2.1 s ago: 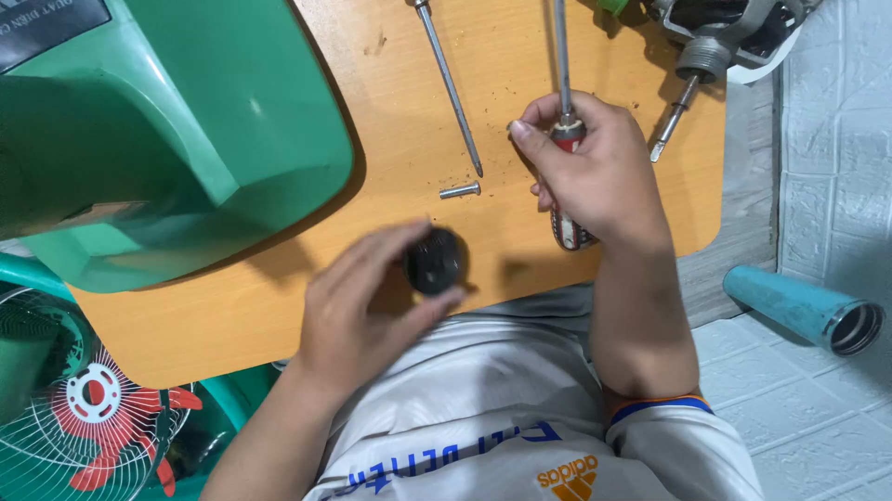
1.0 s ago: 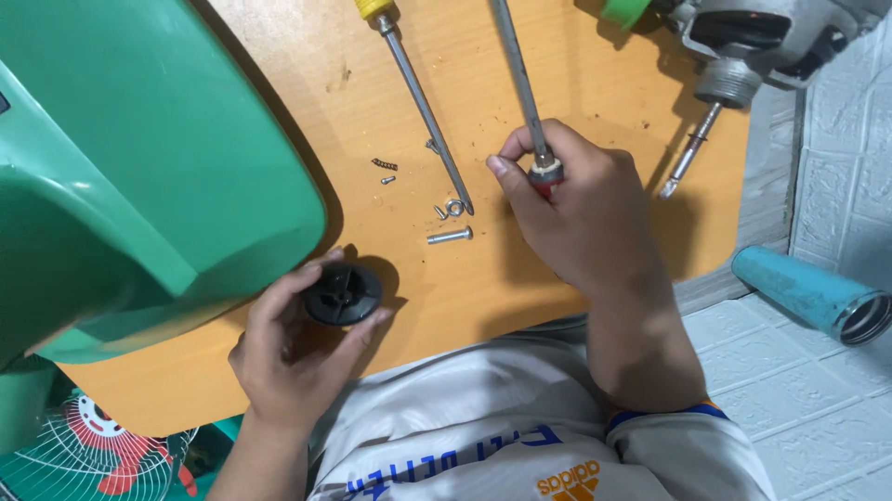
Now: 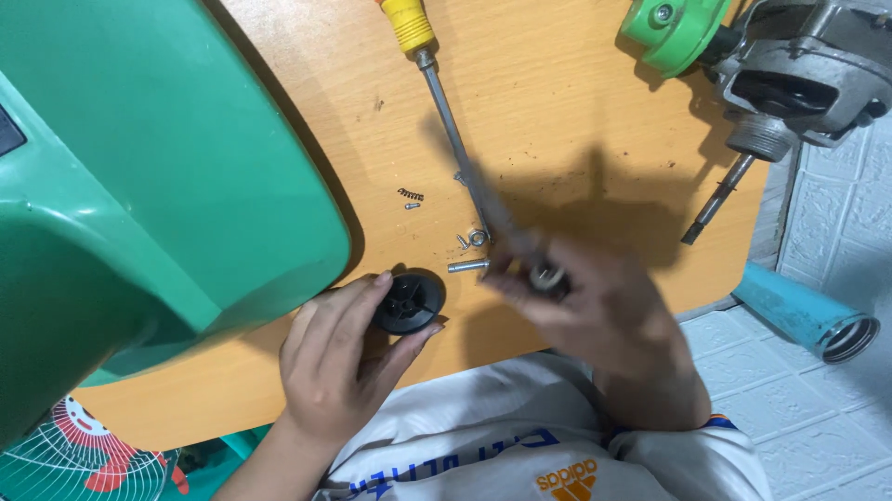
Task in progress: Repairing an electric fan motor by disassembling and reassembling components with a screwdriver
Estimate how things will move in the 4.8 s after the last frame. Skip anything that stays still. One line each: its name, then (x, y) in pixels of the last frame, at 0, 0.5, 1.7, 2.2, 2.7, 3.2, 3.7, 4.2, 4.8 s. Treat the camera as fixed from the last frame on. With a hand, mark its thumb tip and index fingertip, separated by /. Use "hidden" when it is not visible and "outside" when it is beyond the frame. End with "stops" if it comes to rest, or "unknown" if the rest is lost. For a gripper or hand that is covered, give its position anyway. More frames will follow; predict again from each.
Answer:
screwdriver with red, white and black handle: (537, 264) (522, 279) (435, 343) (511, 265) (489, 314) (522, 284) (492, 256) (507, 285) (488, 312)
silver nut: (477, 238) (477, 238) (477, 238) (482, 242) (451, 282) (418, 326) stops
small silver screw: (463, 242) (463, 242) (463, 242) (463, 242) (463, 242) (463, 242) (463, 257) (464, 272) (450, 291)
left hand: (432, 325)/(383, 276) (427, 320)/(380, 274) (427, 328)/(375, 277) (424, 328)/(365, 280) (428, 323)/(363, 277) (434, 327)/(358, 280) (433, 324)/(358, 278) (426, 321)/(360, 278) (426, 316)/(342, 276)
right hand: (493, 290)/(494, 261) (495, 286)/(510, 269) (424, 346)/(441, 335) (481, 268)/(485, 232) (466, 316)/(470, 301) (491, 280)/(493, 256) (466, 257)/(475, 239) (473, 288)/(489, 272) (454, 313)/(455, 305)

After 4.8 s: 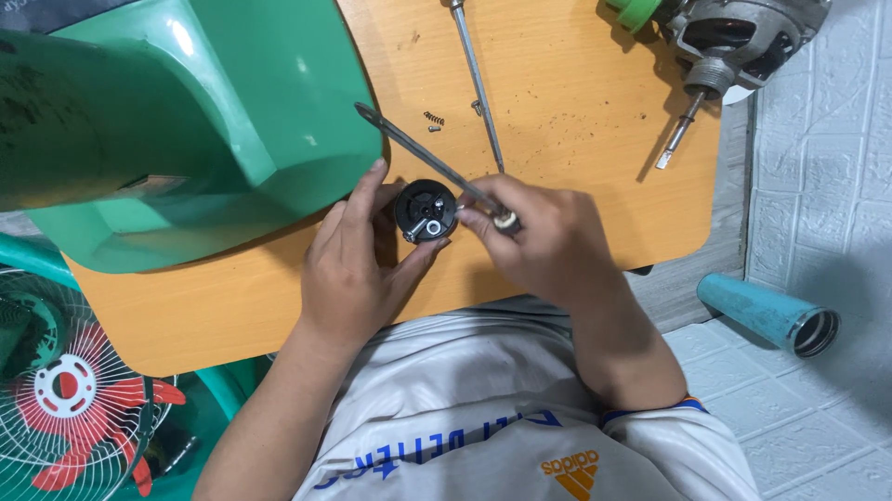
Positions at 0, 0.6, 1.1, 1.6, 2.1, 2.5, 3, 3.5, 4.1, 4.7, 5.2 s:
screwdriver with red, white and black handle: (495, 210) (475, 128) (449, 118) (428, 145) (432, 146) (433, 144) (448, 180) (451, 193) (549, 107) (488, 112) (505, 133)
small silver screw: (477, 106) (477, 106) (477, 106) (477, 106) (477, 106) (477, 106) (477, 106) (477, 106) (477, 106) (475, 121) (473, 135)
left hand: (437, 233)/(375, 164) (437, 236)/(375, 164) (433, 230)/(421, 218) (429, 216)/(422, 205) (415, 228)/(420, 199) (439, 202)/(438, 186) (459, 228)/(391, 178) (446, 230)/(393, 183) (439, 235)/(390, 177) (439, 235)/(396, 179) (438, 238)/(403, 180)
right hand: (465, 215)/(467, 201) (444, 143)/(457, 119) (439, 132)/(464, 132) (467, 155)/(472, 152) (460, 151)/(470, 151) (453, 147)/(467, 147) (455, 199)/(461, 191) (455, 206)/(449, 189) (520, 125)/(519, 95) (485, 114)/(485, 101) (483, 136)/(481, 124)

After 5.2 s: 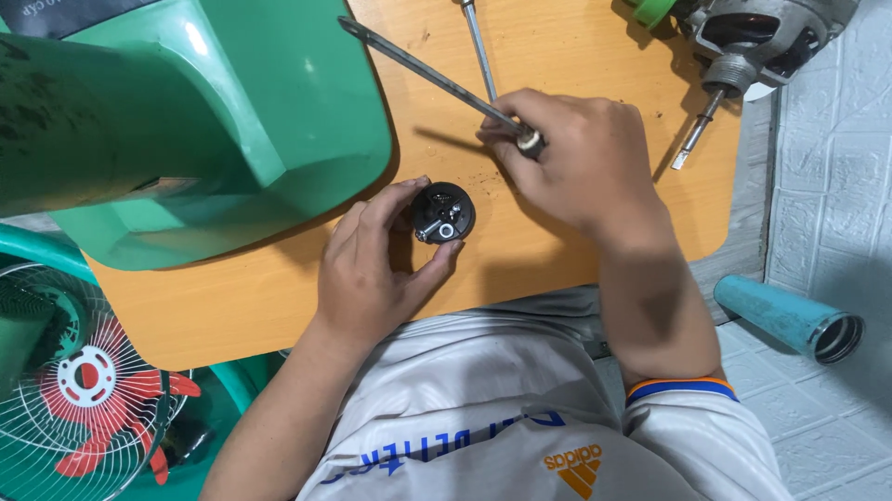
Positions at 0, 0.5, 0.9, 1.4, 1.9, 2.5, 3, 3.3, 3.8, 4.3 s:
black round plastic knob: (442, 213) (437, 218) (433, 219) (445, 224) (445, 224) (445, 224) (445, 224) (445, 224) (445, 224) (460, 192)
screwdriver with red, white and black handle: (517, 131) (568, 196) (482, 225) (592, 248) (581, 237) (586, 235) (592, 235) (588, 245) outside (876, 10)
fan motor with green bracket and cable: (764, 28) (764, 28) (764, 28) (764, 28) (764, 28) (764, 28) (764, 28) (764, 28) (764, 28) (788, 49)
left hand: (449, 238)/(413, 180) (442, 244)/(413, 179) (445, 250)/(416, 182) (476, 423)/(501, 355) (451, 341)/(457, 292) (391, 277)/(392, 250) (478, 315)/(462, 285) (486, 312)/(468, 292) (479, 329)/(495, 262) (435, 215)/(459, 157)
right hand: (495, 135)/(492, 123) (515, 215)/(519, 191) (466, 226)/(468, 209) (563, 297)/(552, 275) (559, 265)/(540, 258) (567, 255)/(547, 251) (573, 255)/(550, 249) (588, 256)/(550, 201) (822, 102)/outside (739, 119)/outside

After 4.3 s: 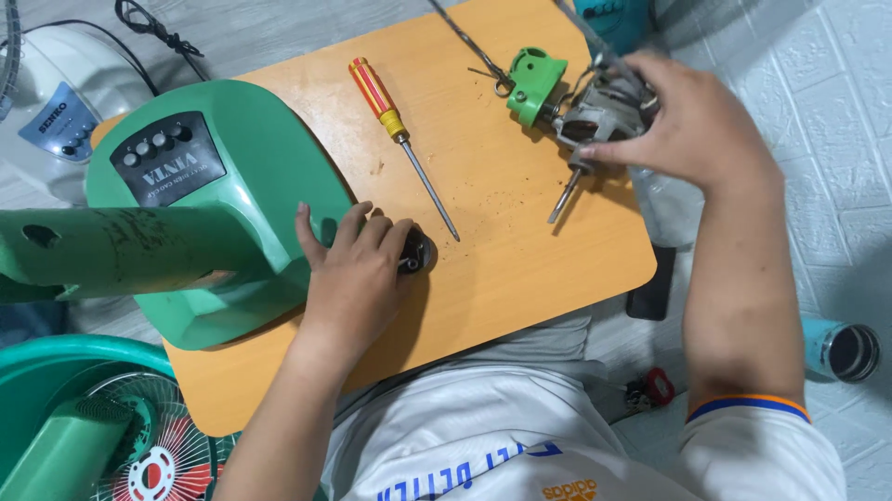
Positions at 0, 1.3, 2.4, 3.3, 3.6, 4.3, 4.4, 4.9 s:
black round plastic knob: (413, 250) (397, 171) stops
screwdriver with red, white and black handle: (634, 84) (530, 349) (527, 121) (554, 120) (580, 138) (625, 111) (622, 147) (446, 310)
fan motor with green bracket and cable: (608, 114) (479, 330) (485, 337) (311, 372) (283, 341) (337, 351) (338, 347) (346, 343)
wire torsion spring: hidden (517, 113) (515, 125) (541, 117) (547, 122) (576, 107) (562, 144) (401, 300)
left hand: (396, 269)/(402, 226) (434, 328)/(436, 288) (500, 376)/(483, 315) (363, 450)/(336, 338) (231, 405)/(294, 300) (257, 404)/(331, 301) (257, 402)/(331, 300) (269, 393)/(356, 298)
right hand: (588, 163)/(617, 77) (511, 366)/(506, 302) (515, 134)/(527, 117) (530, 127)/(541, 106) (537, 133)/(548, 105) (574, 110)/(584, 94) (560, 152)/(576, 126) (414, 298)/(408, 285)

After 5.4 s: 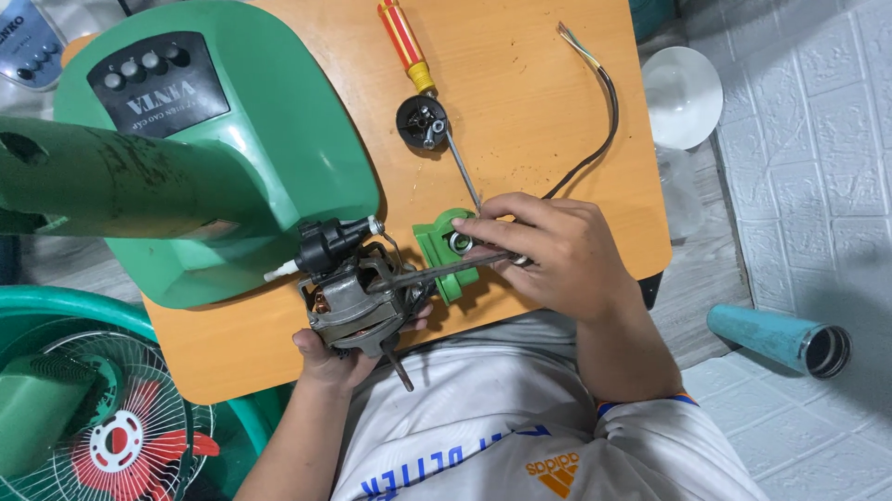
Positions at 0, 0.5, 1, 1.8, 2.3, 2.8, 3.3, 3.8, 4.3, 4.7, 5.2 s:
screwdriver with red, white and black handle: (502, 257) (516, 257) (520, 237) (525, 305) (509, 295) (494, 286) (499, 299) (534, 252) (513, 234) (507, 235) (516, 260)
left hand: (280, 339)/(377, 256) (275, 333)/(383, 253) (286, 339)/(389, 259) (286, 337)/(387, 253) (292, 342)/(387, 258) (289, 338)/(385, 257) (283, 331)/(385, 254) (283, 331)/(390, 255) (298, 330)/(388, 259) (298, 330)/(387, 258) (292, 323)/(388, 261)
right hand: (473, 247)/(459, 230) (478, 235)/(472, 228) (499, 237)/(486, 207) (479, 270)/(477, 275) (461, 264)/(462, 260) (467, 246)/(461, 243) (461, 273)/(445, 254) (474, 244)/(471, 240) (458, 226)/(449, 230) (462, 227)/(457, 182) (467, 230)/(463, 226)

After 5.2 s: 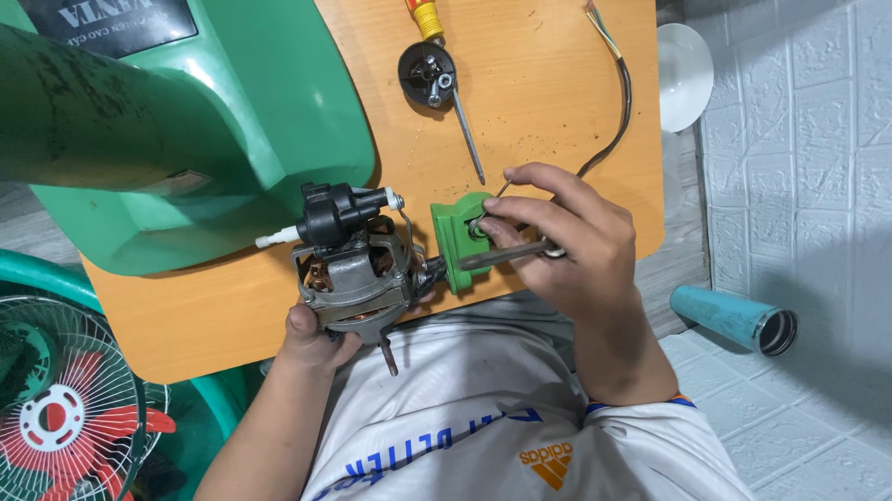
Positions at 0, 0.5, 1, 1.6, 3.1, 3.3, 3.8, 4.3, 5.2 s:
screwdriver with red, white and black handle: (544, 248) (545, 263) (528, 264) (526, 271) (540, 232) (540, 233) (561, 246) (566, 221) (575, 242)
fan motor with green bracket and cable: (355, 273) (353, 282) (347, 286) (340, 294) (337, 314) (333, 310) (361, 321) (365, 335) (365, 339)
wire torsion spring: (479, 225) (481, 240) (475, 246) (471, 257) (479, 279) (470, 259) (484, 274) (496, 283) (492, 293)
left hand: (277, 307)/(385, 238) (286, 279)/(375, 228) (283, 266)/(347, 231) (280, 268)/(343, 235) (288, 268)/(342, 242) (290, 271)/(345, 245) (286, 275)/(339, 250) (283, 281)/(335, 257) (279, 286)/(330, 264)
right hand: (487, 210)/(487, 205) (478, 259)/(499, 207) (476, 255)/(498, 218) (465, 276)/(507, 246) (505, 274)/(474, 252) (495, 261)/(473, 226) (493, 267)/(512, 256) (512, 271)/(522, 255) (504, 287)/(529, 272)

